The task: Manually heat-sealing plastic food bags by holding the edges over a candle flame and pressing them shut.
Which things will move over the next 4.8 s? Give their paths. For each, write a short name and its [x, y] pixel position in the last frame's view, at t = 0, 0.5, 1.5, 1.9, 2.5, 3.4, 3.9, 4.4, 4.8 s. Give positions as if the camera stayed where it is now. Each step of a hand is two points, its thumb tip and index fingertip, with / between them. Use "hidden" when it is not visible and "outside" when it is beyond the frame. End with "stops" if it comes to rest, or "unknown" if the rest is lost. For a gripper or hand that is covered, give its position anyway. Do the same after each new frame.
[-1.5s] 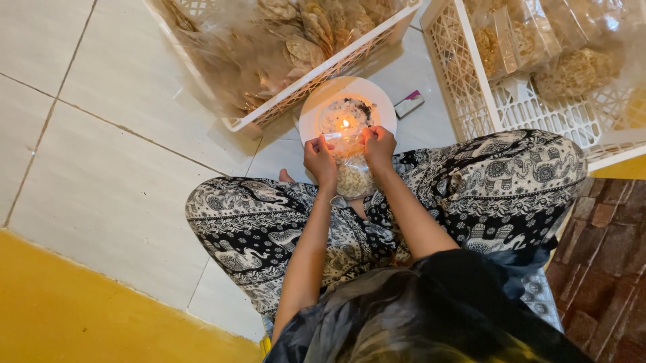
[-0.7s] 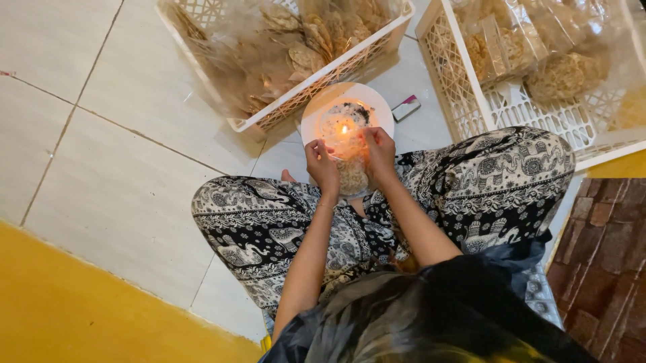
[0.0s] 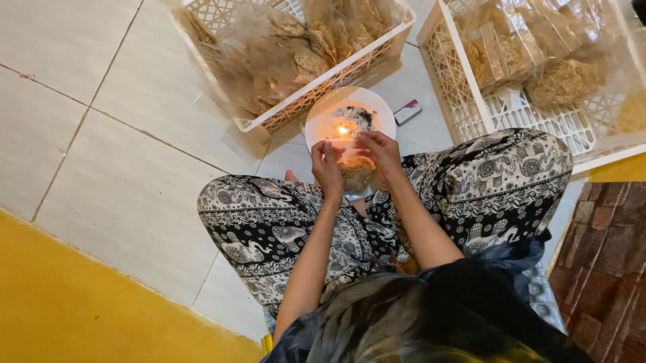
left hand: [325, 142]/[329, 142] [322, 143]/[326, 143] [322, 146]/[325, 145] [323, 145]/[326, 147] [323, 146]/[323, 152] [323, 145]/[326, 148] [326, 147]/[332, 149] [329, 148]/[336, 150] [343, 148]/[347, 149]
right hand: [359, 135]/[360, 134] [356, 139]/[359, 134] [367, 136]/[359, 145] [365, 133]/[360, 146] [366, 134]/[360, 146] [367, 136]/[360, 146] [361, 145]/[361, 144] [357, 144]/[361, 141] [361, 150]/[362, 148]

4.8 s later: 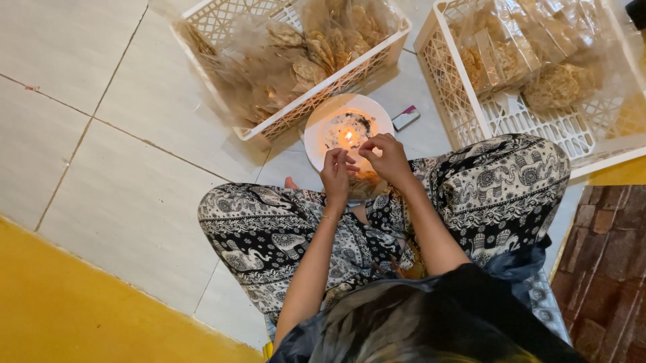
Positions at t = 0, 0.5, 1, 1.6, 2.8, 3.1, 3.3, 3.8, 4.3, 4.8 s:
clear plastic bag of crackers: [364, 180] [364, 181] [360, 181] [356, 182] [351, 178] [351, 177] [351, 178] [352, 179] [356, 179] [364, 180]
left hand: [342, 150]/[346, 151] [339, 150]/[344, 150] [333, 150]/[338, 149] [323, 149]/[329, 149] [324, 143]/[326, 148] [324, 142]/[327, 147] [323, 142]/[326, 148] [326, 141]/[329, 145] [325, 146]/[330, 150] [339, 150]/[344, 152]
right hand: [360, 152]/[361, 150] [360, 155]/[362, 148] [360, 153]/[363, 144] [365, 148]/[363, 150] [364, 140]/[361, 144] [363, 140]/[360, 144] [363, 140]/[359, 145] [368, 141]/[364, 146] [365, 141]/[362, 144] [360, 152]/[360, 146]

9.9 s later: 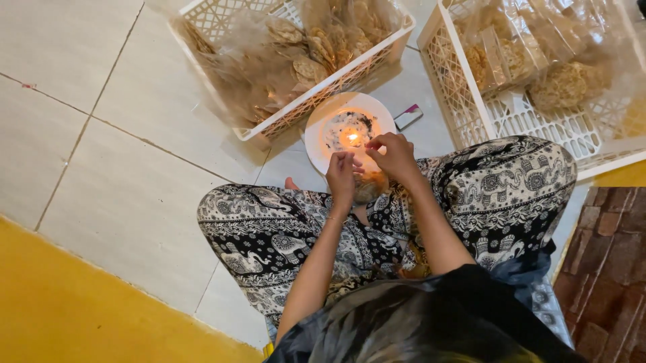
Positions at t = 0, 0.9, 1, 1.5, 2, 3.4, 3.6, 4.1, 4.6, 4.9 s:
clear plastic bag of crackers: [368, 183] [370, 181] [370, 181] [363, 179] [357, 184] [355, 184] [356, 183] [356, 183] [355, 183] [361, 184]
left hand: [349, 151]/[353, 154] [349, 152]/[352, 155] [348, 152]/[352, 154] [339, 149]/[343, 152] stops

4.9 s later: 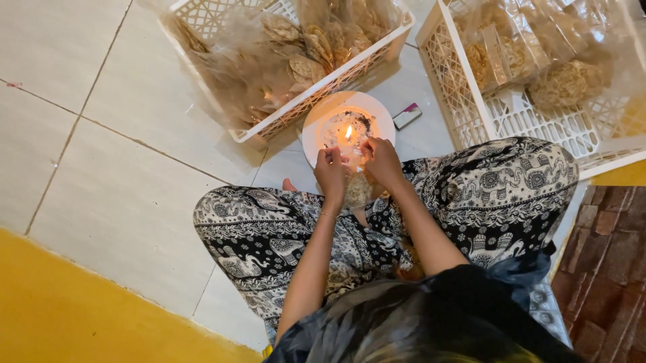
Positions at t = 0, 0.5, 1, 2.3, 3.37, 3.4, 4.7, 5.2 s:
left hand: [336, 149]/[338, 152] [340, 151]/[345, 155] [351, 154]/[354, 158] [341, 153]/[345, 155] [338, 152]/[341, 155] [337, 152]/[340, 155] [336, 145]/[340, 148] [338, 146]/[341, 148]

